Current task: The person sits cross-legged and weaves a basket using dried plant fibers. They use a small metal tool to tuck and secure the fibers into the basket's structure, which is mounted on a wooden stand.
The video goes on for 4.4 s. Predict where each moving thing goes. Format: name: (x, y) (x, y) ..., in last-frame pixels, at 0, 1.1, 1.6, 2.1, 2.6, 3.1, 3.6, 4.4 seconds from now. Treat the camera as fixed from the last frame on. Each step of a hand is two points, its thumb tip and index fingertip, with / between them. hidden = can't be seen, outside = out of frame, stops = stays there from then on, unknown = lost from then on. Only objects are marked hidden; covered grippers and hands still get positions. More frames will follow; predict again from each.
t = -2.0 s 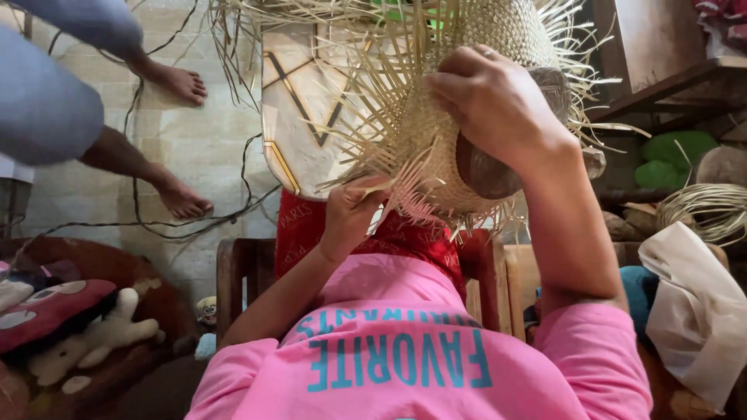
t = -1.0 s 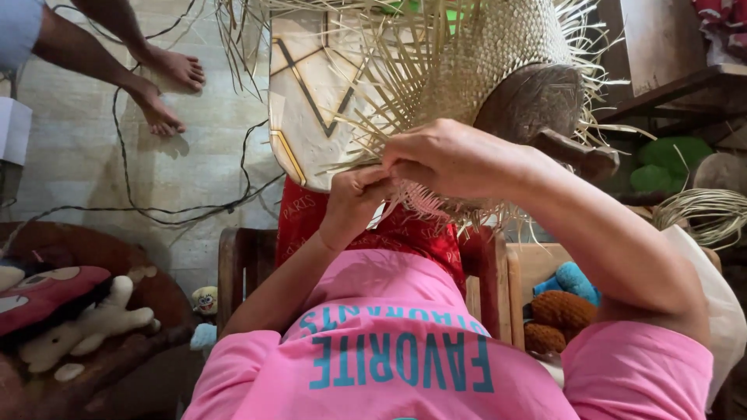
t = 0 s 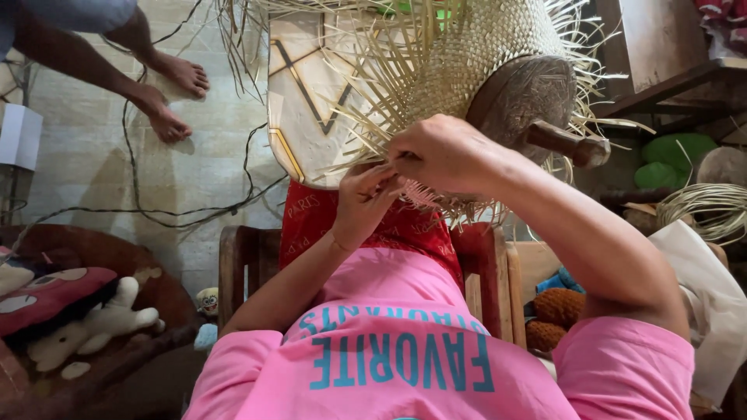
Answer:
left hand: (403, 176)/(400, 179) (396, 176)/(399, 193) (400, 159)/(405, 174) (396, 164)/(400, 158) (398, 172)/(399, 186) (396, 169)/(401, 180) (388, 173)/(401, 175) (395, 168)/(395, 175)
right hand: (400, 164)/(403, 167) (397, 172)/(407, 172) (411, 158)/(402, 151) (401, 150)/(401, 153) (410, 151)/(410, 147) (417, 157)/(414, 150) (402, 174)/(411, 175) (388, 164)/(389, 158)

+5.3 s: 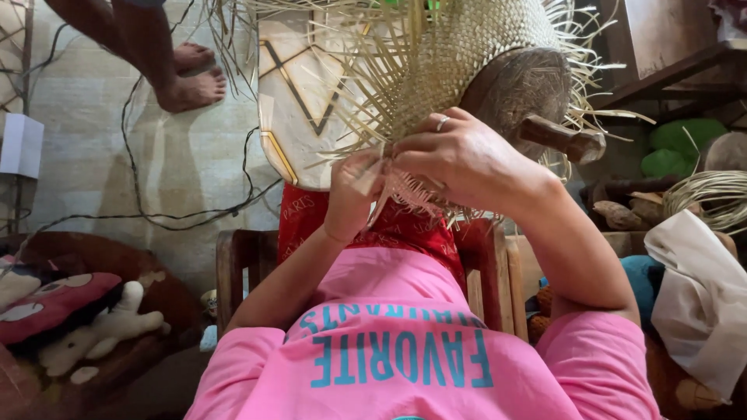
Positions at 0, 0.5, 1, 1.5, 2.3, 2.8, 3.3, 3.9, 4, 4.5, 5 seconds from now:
left hand: (389, 162)/(394, 157) (389, 160)/(391, 170) (394, 165)/(394, 170) (394, 160)/(396, 165) (387, 154)/(392, 154) (388, 159)/(385, 150) (372, 143)/(375, 161) (380, 161)/(382, 166) (386, 167)/(388, 168) (392, 168)/(395, 176) (389, 166)/(386, 186)
right hand: (402, 172)/(400, 175) (398, 160)/(399, 165) (395, 137)/(396, 139) (384, 168)/(396, 170) (397, 161)/(391, 149) (384, 154)/(395, 151) (349, 216)/(356, 223) (389, 168)/(409, 168) (391, 156)/(409, 156) (388, 158)/(396, 161) (414, 151)/(399, 147)

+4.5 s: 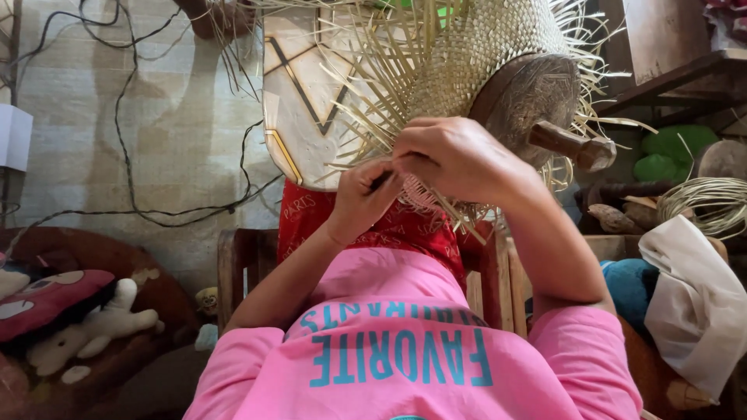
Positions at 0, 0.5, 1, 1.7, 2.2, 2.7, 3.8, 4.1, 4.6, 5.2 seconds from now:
left hand: (401, 171)/(404, 179) (398, 170)/(393, 190) (393, 165)/(402, 171) (395, 163)/(403, 169) (398, 161)/(404, 173) (401, 164)/(404, 155) (399, 158)/(405, 170) (395, 151)/(394, 165) (400, 155)/(397, 164) (405, 150)/(403, 157)
right hand: (399, 162)/(406, 165) (425, 155)/(411, 151) (402, 176)/(406, 179) (396, 160)/(401, 167) (406, 170)/(415, 173) (400, 165)/(403, 150) (388, 157)/(396, 150) (395, 141)/(397, 135) (392, 143)/(399, 142) (406, 175)/(399, 169)

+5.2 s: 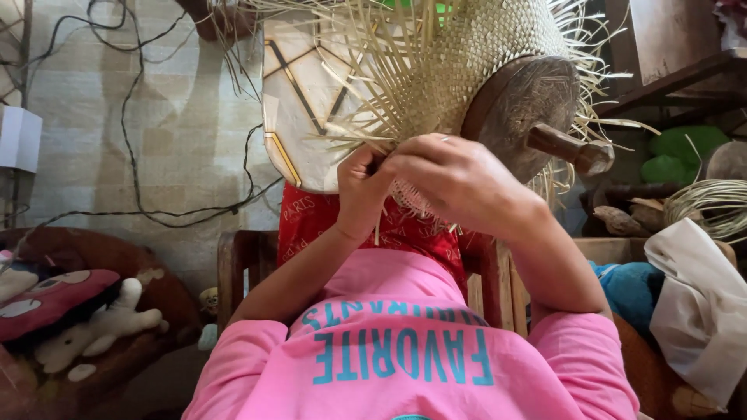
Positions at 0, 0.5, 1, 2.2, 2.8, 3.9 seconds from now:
partly woven straw basket on a wooden form: (465, 91) (460, 92) (461, 91) (462, 87) (466, 67) (473, 76)
left hand: (402, 152)/(400, 159) (394, 150)/(393, 151) (398, 158)/(395, 153) (381, 168)/(391, 164) (393, 163)/(396, 158) (397, 164)/(398, 165)
right hand: (402, 177)/(395, 171) (393, 161)/(389, 145) (399, 153)/(391, 153) (375, 213)/(370, 205) (401, 172)/(403, 166) (390, 139)/(411, 153)

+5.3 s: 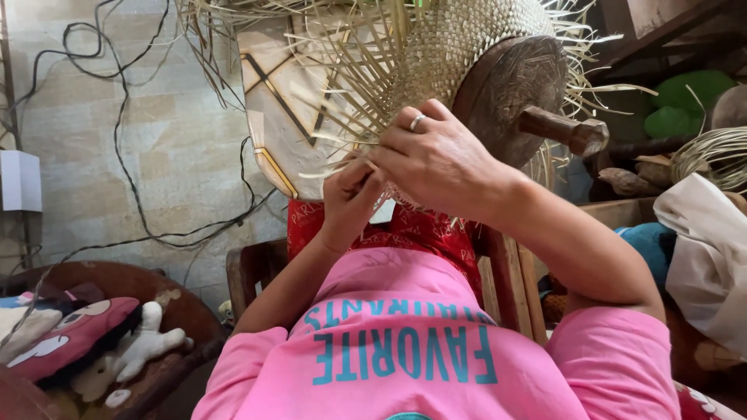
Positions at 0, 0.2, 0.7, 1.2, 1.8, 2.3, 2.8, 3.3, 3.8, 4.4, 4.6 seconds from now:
left hand: (385, 172)/(387, 177) (383, 165)/(384, 181) (382, 162)/(391, 163) (385, 167)/(385, 163) (379, 162)/(388, 169) (385, 161)/(387, 162) (386, 146)/(386, 147) (380, 152)/(384, 156) (382, 152)/(383, 151) (332, 211)/(343, 190) (357, 166)/(366, 157)
right hand: (377, 170)/(374, 157) (370, 164)/(379, 167) (377, 170)/(380, 172) (379, 152)/(381, 156) (385, 140)/(365, 147) (382, 144)/(383, 153) (388, 137)/(391, 138) (369, 167)/(358, 159) (384, 188)/(378, 187) (401, 190)/(394, 185) (403, 190)/(397, 186)

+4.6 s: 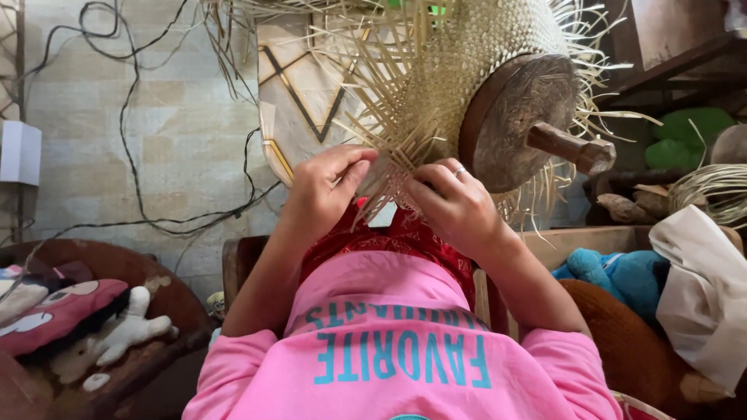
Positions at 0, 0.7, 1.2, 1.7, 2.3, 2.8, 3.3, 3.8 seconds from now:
left hand: (370, 163)/(379, 155) (398, 151)/(399, 152) (397, 152)/(399, 149) (387, 151)/(394, 156) (379, 151)/(377, 161) (384, 163)/(387, 161) (392, 173)/(392, 175) (395, 169)/(398, 179)
right hand: (414, 190)/(407, 187) (409, 167)/(408, 167) (393, 155)/(400, 149) (377, 152)/(381, 163) (345, 226)/(351, 219) (381, 170)/(408, 177) (382, 153)/(397, 155) (406, 137)/(408, 134)

